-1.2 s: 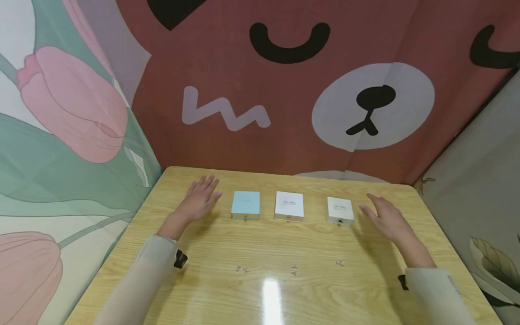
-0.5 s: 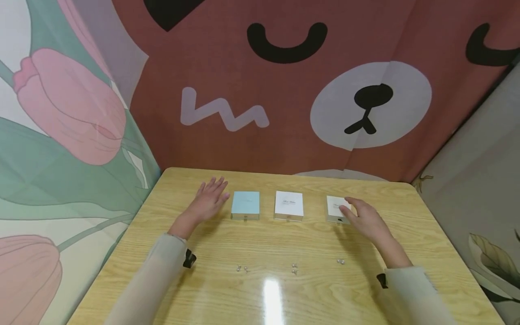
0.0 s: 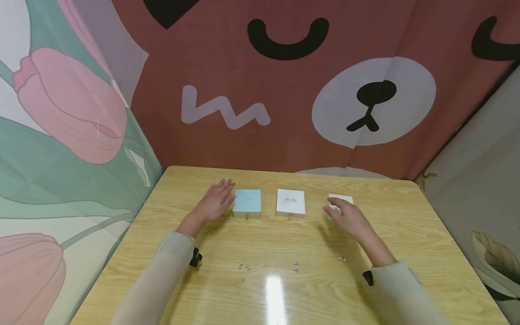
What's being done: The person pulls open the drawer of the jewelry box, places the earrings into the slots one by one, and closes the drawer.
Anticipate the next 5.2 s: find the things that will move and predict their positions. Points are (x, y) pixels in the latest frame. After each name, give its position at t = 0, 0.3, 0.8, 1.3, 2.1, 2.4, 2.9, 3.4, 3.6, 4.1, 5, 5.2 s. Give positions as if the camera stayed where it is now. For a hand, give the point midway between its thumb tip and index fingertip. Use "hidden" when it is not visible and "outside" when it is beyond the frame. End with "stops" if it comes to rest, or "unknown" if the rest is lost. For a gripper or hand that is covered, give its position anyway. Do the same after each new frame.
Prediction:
left hand: (236, 189) (238, 191) (241, 192) (244, 195) (245, 197) unknown
right hand: (328, 202) (313, 206) (287, 216) (271, 219) (252, 223) (248, 222) (246, 222) (246, 221) (246, 222) (246, 223) (246, 227) (246, 228)

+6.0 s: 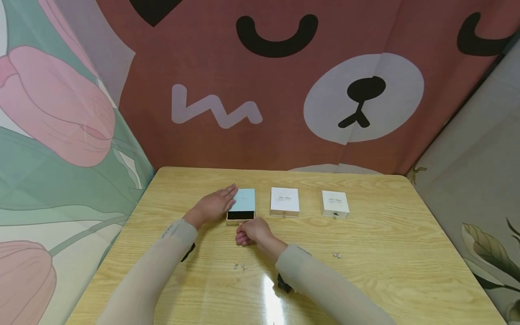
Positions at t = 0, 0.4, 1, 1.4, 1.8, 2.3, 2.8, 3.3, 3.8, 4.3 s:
right hand: (239, 232) (239, 233) (239, 235) (239, 237) (238, 239) (238, 240) (238, 240) (237, 247) (242, 254) (242, 263)

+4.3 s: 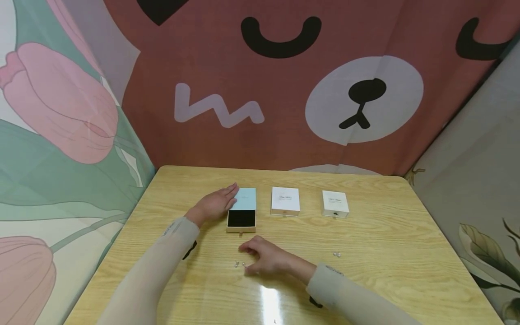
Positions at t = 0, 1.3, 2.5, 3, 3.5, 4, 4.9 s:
small silver earring: (245, 265) (245, 265) (243, 265) (244, 264) (245, 258) (244, 249) (240, 236)
right hand: (243, 262) (244, 270) (245, 270) (245, 269) (246, 262) (245, 253) (240, 240)

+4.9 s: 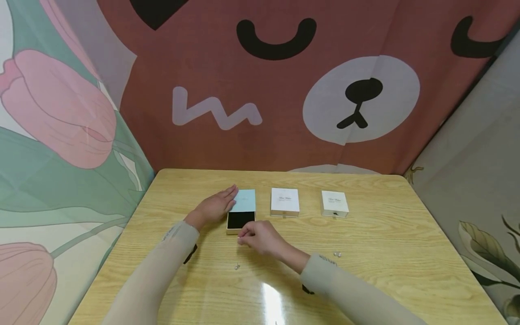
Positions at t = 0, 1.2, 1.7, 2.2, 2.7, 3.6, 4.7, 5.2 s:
small silver earring: (240, 237) (238, 222) stops
right hand: (240, 241) (239, 224) stops

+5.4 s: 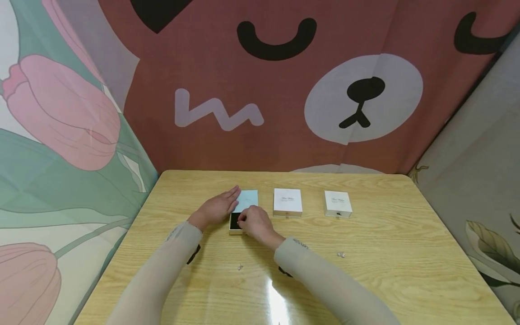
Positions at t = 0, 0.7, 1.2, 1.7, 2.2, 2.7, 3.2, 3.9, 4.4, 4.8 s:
right hand: (240, 224) (238, 224) (239, 235) (238, 246) (238, 258) (240, 264) (241, 268) stops

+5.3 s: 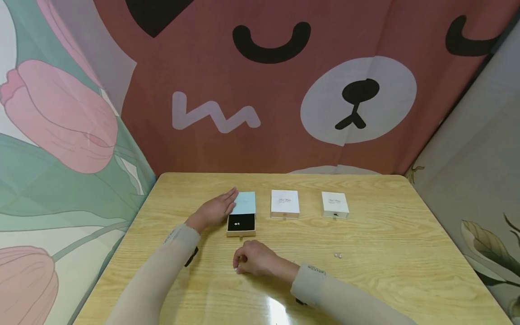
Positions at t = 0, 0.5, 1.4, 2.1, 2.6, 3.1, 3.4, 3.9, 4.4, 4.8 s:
small silver earring: (236, 269) (236, 268) (232, 253) (236, 232) (240, 225) (242, 223) (243, 222) stops
right hand: (238, 272) (238, 271) (235, 255) (238, 235) (242, 228) (244, 225) (245, 223) stops

